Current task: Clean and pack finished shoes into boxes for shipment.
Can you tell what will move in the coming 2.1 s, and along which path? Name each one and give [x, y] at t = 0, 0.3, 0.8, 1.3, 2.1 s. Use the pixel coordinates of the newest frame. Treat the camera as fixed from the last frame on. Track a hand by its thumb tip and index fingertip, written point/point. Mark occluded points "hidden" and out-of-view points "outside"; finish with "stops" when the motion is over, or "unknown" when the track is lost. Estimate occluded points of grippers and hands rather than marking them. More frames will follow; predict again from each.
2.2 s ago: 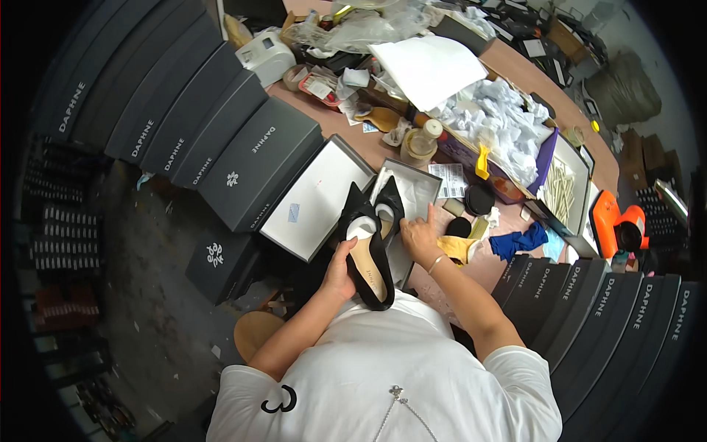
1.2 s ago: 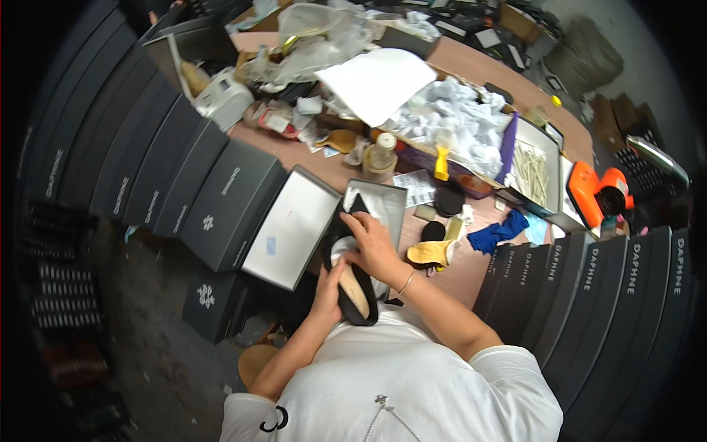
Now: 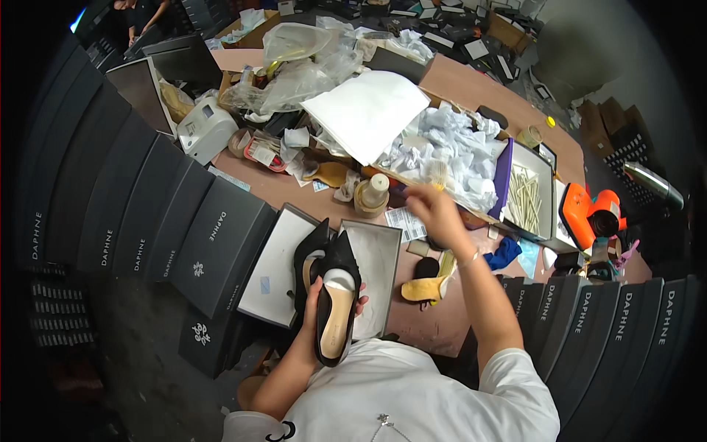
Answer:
black pointed high-heel shoe: [308, 261] [308, 261] [308, 261] [308, 261] [295, 285]
black pointed high-heel shoe: [337, 298] [335, 296] [345, 289] [355, 319] [404, 309]
crumpled white paper wad: hidden [426, 156] [382, 250] [349, 294] hidden
left hand: [319, 275]/[360, 284] [317, 282]/[353, 285] [323, 266]/[354, 269] [347, 301]/[362, 299] [306, 289]/[313, 286]
right hand: [410, 207]/[408, 197] [424, 160]/[420, 158] [385, 260]/[391, 241] [353, 305]/[362, 259] [396, 280]/[377, 271]

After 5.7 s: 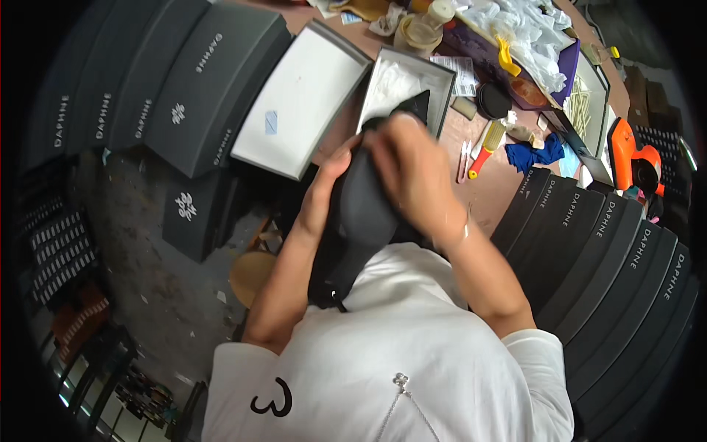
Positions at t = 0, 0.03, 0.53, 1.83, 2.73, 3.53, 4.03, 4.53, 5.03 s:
black pointed high-heel shoe: [353, 221] [343, 220] [325, 190] [343, 142] [367, 162] [323, 84] stops
black pointed high-heel shoe: [413, 108] [413, 108] [413, 108] [413, 108] [413, 108] [407, 125] [396, 130] [411, 126] [392, 173]
black cleaning sponge: [378, 130] [363, 184] hidden [324, 240] [356, 272] [405, 236] [491, 101] [398, 175] [366, 231]
left hand: [337, 147]/[367, 131] [332, 150]/[363, 131] [301, 127]/[342, 135] [313, 90]/[354, 105] [335, 137]/[362, 125] [393, 184]/[401, 153] [382, 152]/[382, 119] [402, 134]/[411, 132] [378, 172]/[403, 170]
right hand: [358, 184]/[372, 183] [353, 185]/[371, 187] [321, 265]/[312, 259] [338, 251]/[312, 233] [354, 272]/[331, 249] [405, 249]/[415, 230] [500, 105]/[508, 94] [410, 212]/[404, 182] [382, 263]/[368, 240]

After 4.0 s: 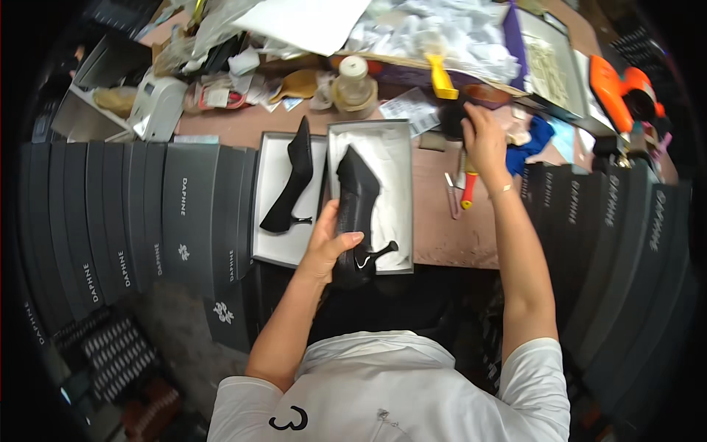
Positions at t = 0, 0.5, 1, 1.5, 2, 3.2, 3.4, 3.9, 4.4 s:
black pointed high-heel shoe: [357, 219] [370, 211] [369, 258] [358, 275] [343, 295] [304, 254] [305, 252] [277, 244] [303, 242]
black cleaning sponge: [455, 119] [375, 261] [374, 303] [386, 309] [405, 308] [391, 225] [311, 262] [355, 264] [364, 241]
left hand: [358, 237]/[352, 199] [368, 215]/[382, 202] [357, 261]/[384, 244] [338, 279]/[365, 262] [316, 264]/[369, 247] [278, 210]/[339, 204] [284, 207]/[332, 215] [242, 185]/[298, 190] [277, 190]/[274, 170]
right hand: [464, 121]/[467, 106] [394, 289]/[374, 271] [393, 330]/[371, 318] [388, 330]/[372, 319] [401, 335]/[407, 318] [388, 234]/[396, 213] [317, 281]/[293, 265] [355, 287]/[352, 268] [361, 262]/[363, 241]

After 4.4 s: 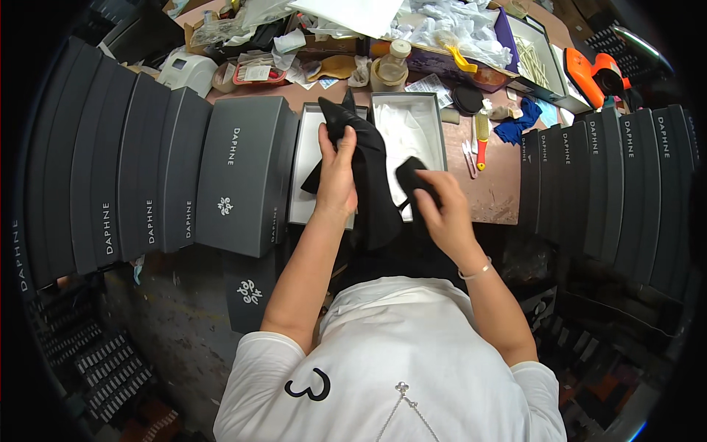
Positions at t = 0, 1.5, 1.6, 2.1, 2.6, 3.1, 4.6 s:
black pointed high-heel shoe: [314, 177] [314, 177] [314, 177] [314, 177] [314, 177] [314, 177] [339, 281]
black pointed high-heel shoe: [368, 177] [356, 225] [360, 213] [352, 195] [295, 224] [315, 237] [418, 149]
black cleaning sponge: [415, 181] [453, 145] stops
yellow brush with red handle: [482, 139] [478, 138] [477, 142] [488, 168] [358, 218] [382, 268] [347, 226]
left hand: [348, 128]/[326, 126] [379, 178]/[406, 182] [385, 173]/[410, 177] [363, 158]/[389, 156] [321, 191]/[326, 180] [328, 195]/[347, 198] [357, 244]/[374, 245]
right hand: [421, 192]/[421, 174] [480, 142]/[493, 134] [475, 152]/[484, 146] [490, 181]/[490, 151] [378, 249]/[359, 219] [397, 295]/[379, 245] [363, 257]/[341, 202]

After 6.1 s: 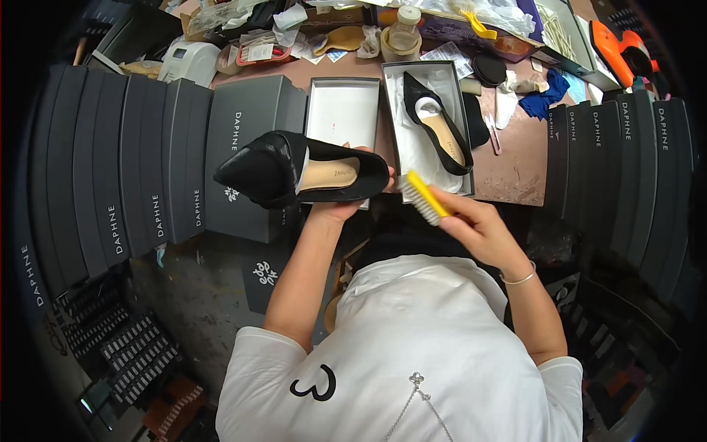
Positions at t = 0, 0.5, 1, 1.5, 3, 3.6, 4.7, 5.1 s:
black pointed high-heel shoe: [304, 171] [342, 179] [343, 145] [338, 140] [343, 135] [345, 145] [441, 179] [453, 164]
black pointed high-heel shoe: [436, 124] [436, 124] [436, 124] [449, 124] [541, 136] stops
yellow brush with red handle: [426, 200] [413, 213] [524, 133] stops
white translucent shoe bag: [418, 149] [418, 149] [418, 149] [418, 149] [425, 125] [277, 110] [392, 128] [411, 112]
left hand: [341, 146]/[365, 148] [362, 159]/[384, 165] [339, 178]/[358, 181] [336, 153]/[339, 147] [410, 149]/[402, 135] [248, 128]/[245, 108] [372, 127]/[375, 113] [401, 130]/[413, 107]
right hand: [441, 221]/[433, 187] [428, 233]/[421, 200] [495, 137]/[510, 117] [460, 169]/[465, 157] [427, 163]/[425, 155] [343, 198]/[346, 156] [514, 215]/[477, 194] [520, 189]/[500, 183]

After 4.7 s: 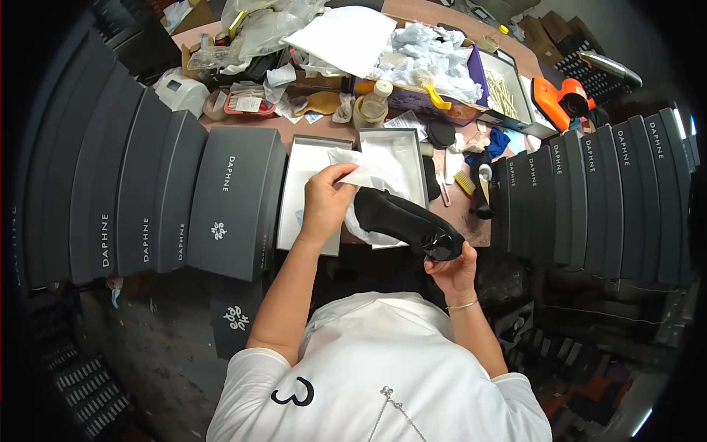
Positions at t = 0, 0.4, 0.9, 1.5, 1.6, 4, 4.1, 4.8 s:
black pointed high-heel shoe: [407, 221] [414, 210] [389, 186] [384, 221] [385, 217] hidden hidden hidden
white translucent shoe bag: [365, 182] [381, 168] [378, 182] [367, 216] [366, 214] [323, 203] [327, 190] [327, 190]
white translucent shoe bag: [398, 166] [398, 166] hidden hidden hidden [385, 179] [387, 178] [437, 166]
left hand: [351, 180]/[352, 169] [375, 182]/[385, 164] [344, 242]/[361, 220] [294, 205]/[306, 190] [299, 213]/[316, 197] [303, 179]/[298, 161] [305, 181]/[300, 160] [387, 196]/[388, 179]
right hand: [468, 243]/[436, 232] [470, 225]/[454, 222] [405, 218]/[393, 212] [383, 293]/[389, 252] [378, 290]/[389, 246] [390, 230]/[384, 206] [391, 227]/[385, 204] [444, 211]/[446, 198]

